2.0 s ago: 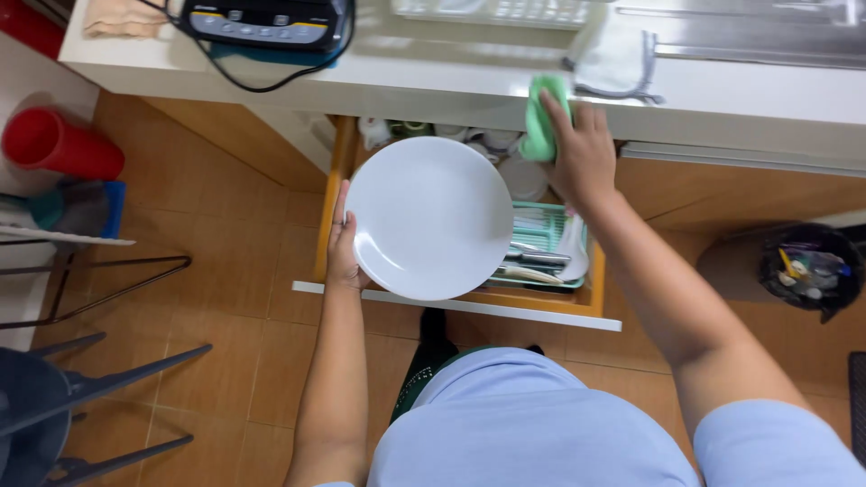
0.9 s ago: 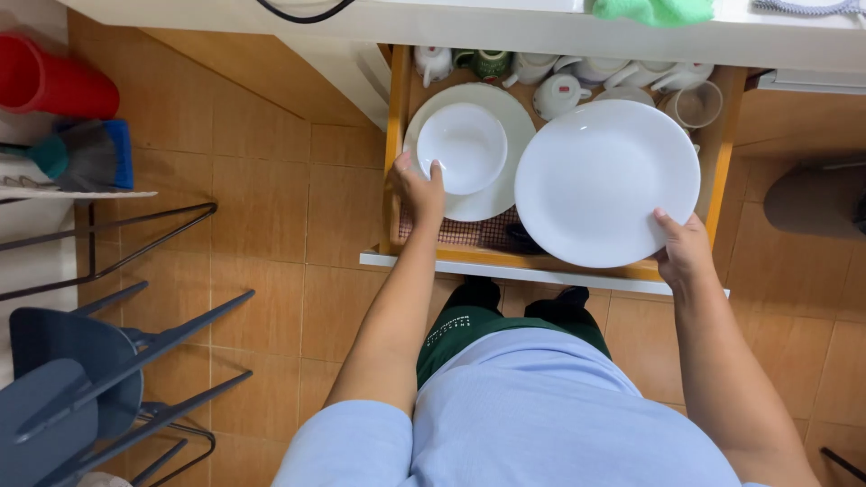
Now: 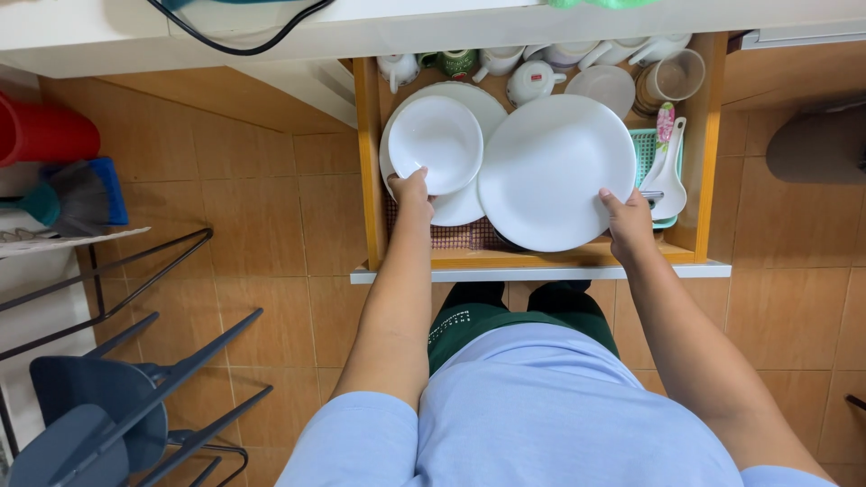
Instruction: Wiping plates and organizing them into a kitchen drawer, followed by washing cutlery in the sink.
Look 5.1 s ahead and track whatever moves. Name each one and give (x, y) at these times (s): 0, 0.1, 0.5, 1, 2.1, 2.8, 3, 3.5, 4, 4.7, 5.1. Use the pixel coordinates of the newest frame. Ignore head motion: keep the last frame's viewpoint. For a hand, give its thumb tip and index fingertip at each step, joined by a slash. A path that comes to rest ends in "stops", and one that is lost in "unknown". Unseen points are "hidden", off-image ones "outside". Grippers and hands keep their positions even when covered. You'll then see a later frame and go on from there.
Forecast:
large white dinner plate: (558, 172) (556, 174) (528, 173) (480, 152) (446, 158) stops
small white bowl: (434, 143) (435, 145) (423, 147) (435, 144) (436, 146) (446, 155) (465, 110) (465, 110) (465, 110) (449, 120) (448, 172)
small white saucer: hidden hidden (458, 145) (473, 141) hidden hidden hidden hidden hidden (426, 170) (426, 170)
wooden kitchen drawer: (541, 169) (541, 169) (541, 169) (541, 169) (541, 169) (536, 163) (541, 144) (530, 107) (540, 102) (540, 136) (542, 154)
left hand: (424, 170)/(404, 169) (424, 170)/(401, 169) (415, 172)/(396, 172) (422, 168)/(398, 164) (420, 170)/(402, 162) (436, 172)/(386, 152) (520, 198)/(499, 156) (522, 221)/(539, 170) (529, 203)/(542, 162) (451, 172)/(454, 148) (458, 201)/(462, 185)
right hand: (604, 189)/(606, 181) (602, 191)/(604, 181) (577, 186)/(578, 178) (509, 176)/(517, 170) (528, 211)/(537, 217) (590, 273)/(589, 259) (589, 256)/(594, 244) (591, 191)/(599, 170) (597, 177)/(602, 157) (598, 226)/(604, 215) (597, 261)/(601, 245)

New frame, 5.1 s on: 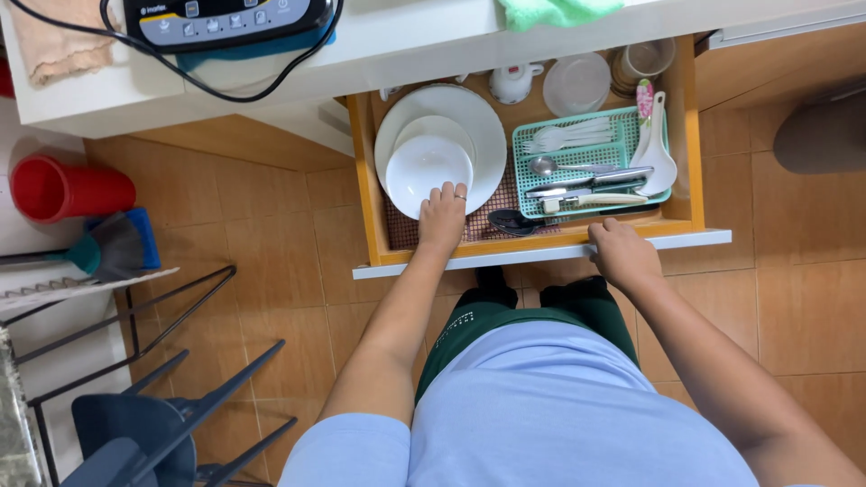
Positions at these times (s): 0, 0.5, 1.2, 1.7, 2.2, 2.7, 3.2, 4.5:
small white bowl: (429, 174) (466, 197) (567, 221) (582, 172) (574, 157) (568, 159) (569, 165) (560, 125)
left hand: (455, 207)/(458, 191) (483, 238)/(491, 223) (549, 249)/(561, 225) (542, 176)/(535, 147) (532, 159)/(522, 143) (543, 161)/(519, 148) (545, 178)/(521, 154) (529, 204)/(515, 175)
right hand: (594, 254)/(596, 238) (569, 248)/(570, 243) (603, 184)/(580, 168) (607, 167)/(604, 169) (589, 147)/(593, 156) (579, 145)/(589, 158) (582, 167)/(606, 154) (581, 222)/(566, 201)

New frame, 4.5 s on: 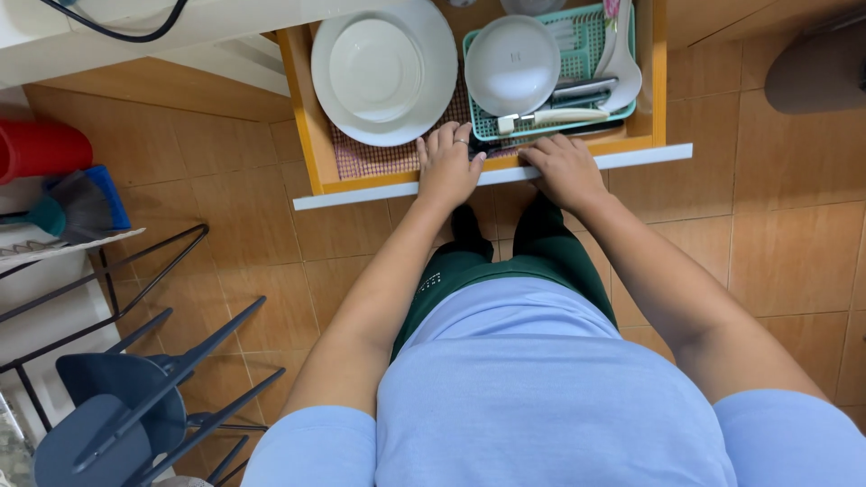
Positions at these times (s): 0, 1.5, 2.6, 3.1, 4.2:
wooden kitchen drawer: (480, 84) (457, 7) outside outside hidden
left hand: (482, 159)/(466, 125) (433, 133)/(428, 68) (424, 69)/(402, 5) outside outside
right hand: (538, 177)/(521, 154) (518, 123)/(509, 53) (576, 126)/(585, 91) (782, 119)/(785, 94) outside

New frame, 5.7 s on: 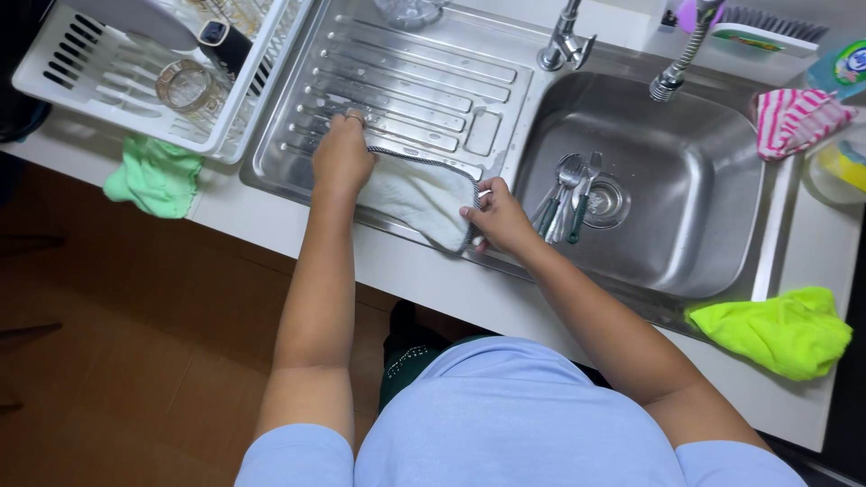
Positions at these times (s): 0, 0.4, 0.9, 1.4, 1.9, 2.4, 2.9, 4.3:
white dishcloth with gray trim: (417, 198) (363, 158) (383, 98) (439, 117) (437, 87) (537, 147) (445, 145) (661, 120)
chrome faucet handle: (580, 51) (580, 51) (580, 51) (580, 51) (580, 51) hidden hidden (637, 46)
left hand: (373, 155)/(360, 123) (368, 158)/(328, 126) (393, 103)/(369, 62) (449, 135)/(428, 82) (444, 95)/(431, 45) (550, 169)/(565, 143) (443, 131)/(446, 119) (643, 48)/(641, 53)
right hand: (462, 208)/(479, 190) (374, 192)/(372, 154) (378, 133)/(393, 100) (430, 164)/(455, 131) (413, 119)/(440, 85) (521, 186)/(543, 177) (439, 168)/(453, 144) (653, 122)/(664, 123)

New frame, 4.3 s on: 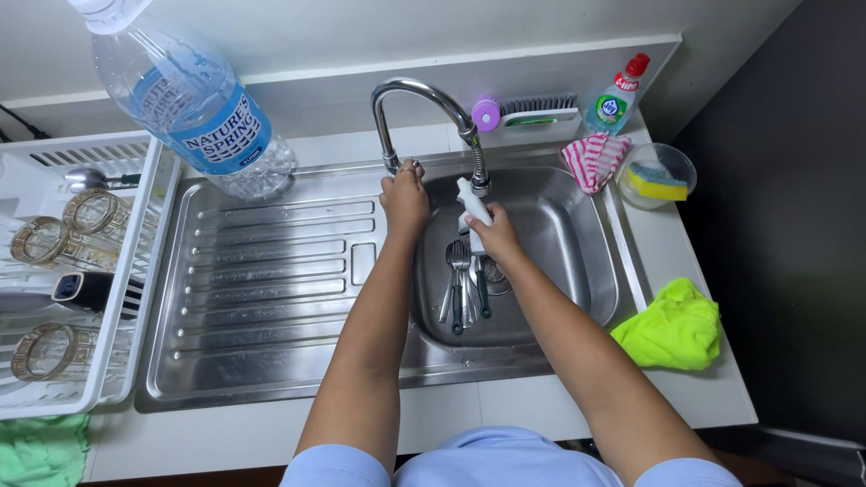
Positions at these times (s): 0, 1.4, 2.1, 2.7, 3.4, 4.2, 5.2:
white dishcloth with gray trim: (474, 210) (477, 205) (479, 224) (479, 257) (439, 271) (420, 292) (191, 302)
left hand: (417, 172)/(420, 174) (471, 193)/(471, 208) (427, 172)/(410, 169) (476, 254)/(460, 254) (418, 250)/(438, 258) (413, 262)/(406, 273) (202, 309)/(171, 291)
right hand: (467, 216)/(479, 210) (476, 191)/(471, 199) (467, 221)/(478, 208) (473, 254)/(475, 259) (435, 253)/(434, 258) (418, 257)/(413, 266) (196, 311)/(186, 284)

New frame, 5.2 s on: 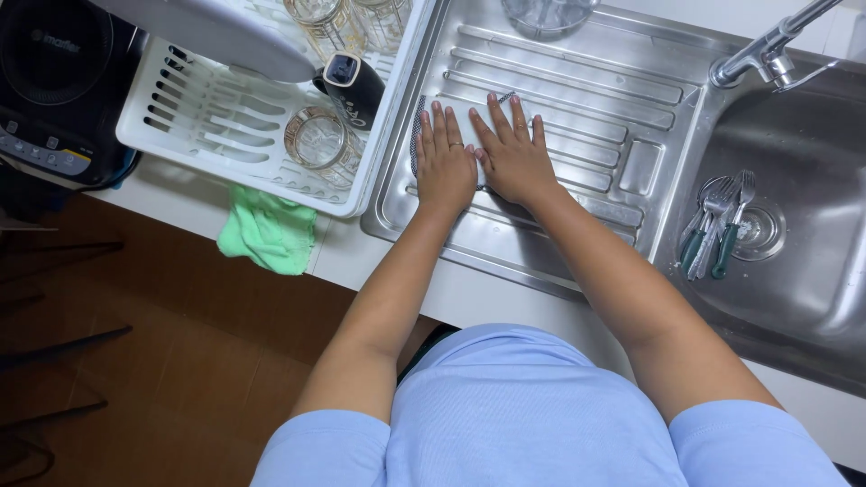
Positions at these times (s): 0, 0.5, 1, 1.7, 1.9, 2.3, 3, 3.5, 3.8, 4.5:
white dishcloth with gray trim: (467, 135) (469, 70) (640, 106) (556, 208) (498, 205) (668, 302) (788, 380) (573, 185) (651, 125) (800, 255)
left hand: (470, 147)/(445, 109) (466, 83)/(451, 39) (627, 125)/(634, 77) (548, 224)/(556, 175) (488, 222)/(484, 171) (647, 309)/(669, 267) (765, 381)/(775, 348) (564, 209)/(554, 161) (638, 138)/(635, 90) (800, 295)/(816, 215)
right hand: (475, 151)/(472, 112) (474, 88)/(478, 50) (629, 134)/(653, 103) (546, 239)/(569, 201) (491, 238)/(499, 196) (641, 325)/(667, 291) (759, 395)/(794, 365) (571, 227)/(583, 182) (647, 157)/(664, 114) (797, 259)/(818, 239)

